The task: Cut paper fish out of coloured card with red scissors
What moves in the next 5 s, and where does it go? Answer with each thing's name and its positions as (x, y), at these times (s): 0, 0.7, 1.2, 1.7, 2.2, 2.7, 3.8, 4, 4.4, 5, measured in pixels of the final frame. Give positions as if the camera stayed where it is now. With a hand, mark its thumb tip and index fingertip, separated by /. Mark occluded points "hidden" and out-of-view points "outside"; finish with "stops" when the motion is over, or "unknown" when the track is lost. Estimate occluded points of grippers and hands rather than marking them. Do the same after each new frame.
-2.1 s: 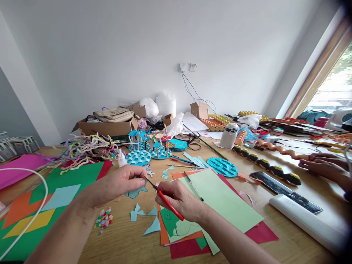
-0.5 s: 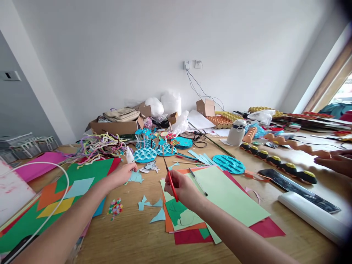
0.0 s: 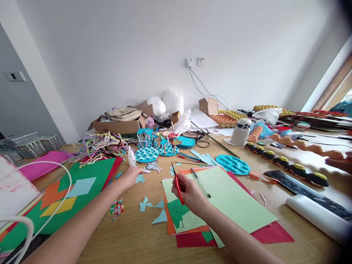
red-handled scissors: (177, 185) (176, 175) (176, 184) (172, 205) outside (162, 252) stops
light blue paper scraps: (154, 208) (154, 208) (154, 208) (157, 213) (158, 211) (153, 203) (154, 183) (153, 181) (154, 177) (165, 164)
left hand: (143, 176)/(143, 176) (143, 199)/(151, 196) (140, 206)/(146, 206) (140, 202)/(143, 204) (142, 201)/(147, 203) (145, 198)/(146, 197) (156, 189)/(155, 187) (156, 185)/(156, 184) (158, 183)/(160, 178) (159, 170)/(158, 157)
right hand: (173, 189)/(176, 188) (175, 178)/(177, 177) (176, 187)/(179, 187) (173, 206)/(173, 208) outside/(165, 263) (165, 223)/(160, 220) (155, 185)/(156, 183) (153, 186)/(154, 183) (155, 180)/(156, 177) (163, 163)/(163, 162)

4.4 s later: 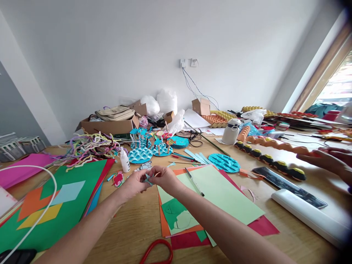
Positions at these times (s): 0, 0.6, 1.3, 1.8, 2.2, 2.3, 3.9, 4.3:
red-handled scissors: (156, 254) (156, 254) (156, 254) (156, 254) (156, 254) (156, 254) (168, 185) (162, 166)
green card piece with fish drawing: (173, 210) (173, 210) (173, 210) (176, 211) (169, 199) (161, 172) hidden (123, 156)
light blue paper scraps: (148, 179) (160, 164) (168, 167) stops
left hand: (152, 184)/(154, 180) (153, 171)/(152, 158) (151, 199)/(154, 203) (151, 201)/(155, 204) (150, 190)/(151, 192) (141, 177)/(148, 179) unknown
right hand: (149, 181)/(150, 178) (157, 163)/(157, 162) (165, 162)/(164, 158) (182, 208)/(175, 199) (176, 199)/(179, 191) (165, 178)/(169, 176) (166, 199)/(167, 193) (151, 167)/(156, 166)

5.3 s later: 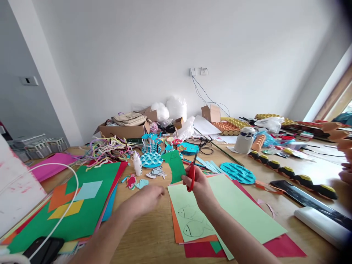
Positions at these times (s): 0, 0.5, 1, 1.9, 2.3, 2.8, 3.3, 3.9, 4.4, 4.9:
red-handled scissors: (192, 173) (195, 175) (194, 177) (185, 177) (184, 180) (182, 193) (177, 201) (178, 203) stops
green card piece with fish drawing: (175, 165) (179, 166) (178, 168) (161, 168) (159, 168) (145, 155) (146, 156) (147, 158) stops
light blue paper fish: (142, 183) (142, 183) (151, 188) hidden hidden (152, 191) stops
right hand: (182, 174)/(187, 171) (185, 176)/(190, 173) (184, 177)/(189, 175) (173, 179)/(179, 175) (173, 181)/(177, 177) (172, 185)/(176, 193) (166, 196)/(175, 205) (167, 199)/(176, 207) (167, 199)/(179, 207) (167, 200)/(176, 209)

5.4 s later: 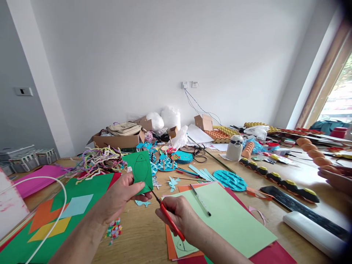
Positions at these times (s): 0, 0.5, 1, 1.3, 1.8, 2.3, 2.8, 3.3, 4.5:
red-handled scissors: (167, 213) (166, 214) (166, 213) (166, 214) (166, 213) (165, 214) (165, 213) (169, 216) (172, 219)
green card piece with fish drawing: (139, 170) (141, 172) (141, 174) (142, 175) (143, 175) (143, 176) (143, 177) (145, 178) (147, 182)
left hand: (149, 182)/(148, 184) (151, 185)/(153, 186) (149, 181)/(150, 184) (151, 183)/(149, 188) (152, 183)/(150, 189) (151, 182)/(150, 187) (151, 180)/(140, 188) (156, 179)/(153, 183) (156, 182)/(150, 199)
right hand: (158, 211)/(171, 218) (158, 214)/(169, 220) (157, 212)/(170, 218) (159, 213)/(169, 219) (157, 212)/(170, 218) (159, 212)/(170, 219) (157, 213)/(169, 219) (155, 205)/(159, 219) (159, 203)/(157, 219)

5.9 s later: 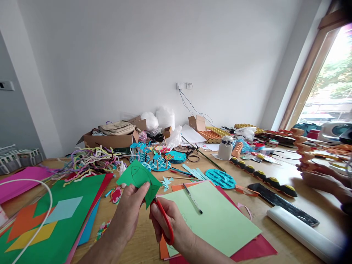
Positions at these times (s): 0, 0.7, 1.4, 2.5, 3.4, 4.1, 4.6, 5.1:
left hand: (150, 182)/(140, 198) (151, 183)/(145, 197) (153, 185)/(146, 195) (147, 184)/(148, 191) (150, 184)/(148, 194) (148, 183)/(145, 191) (149, 184)/(147, 192) (149, 183)/(139, 194)
right hand: (152, 202)/(151, 219) (151, 202)/(149, 216) (148, 209)/(153, 217) stops

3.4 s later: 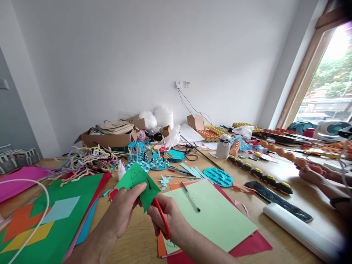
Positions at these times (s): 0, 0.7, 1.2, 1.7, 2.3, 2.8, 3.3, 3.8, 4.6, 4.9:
left hand: (147, 183)/(145, 192) (145, 182)/(142, 190) (146, 183)/(144, 191) (146, 181)/(137, 192) (146, 182)/(138, 193) (145, 182)/(140, 191) (146, 182)/(141, 192) (145, 182)/(143, 190) (145, 183)/(144, 190) (144, 180)/(142, 188)

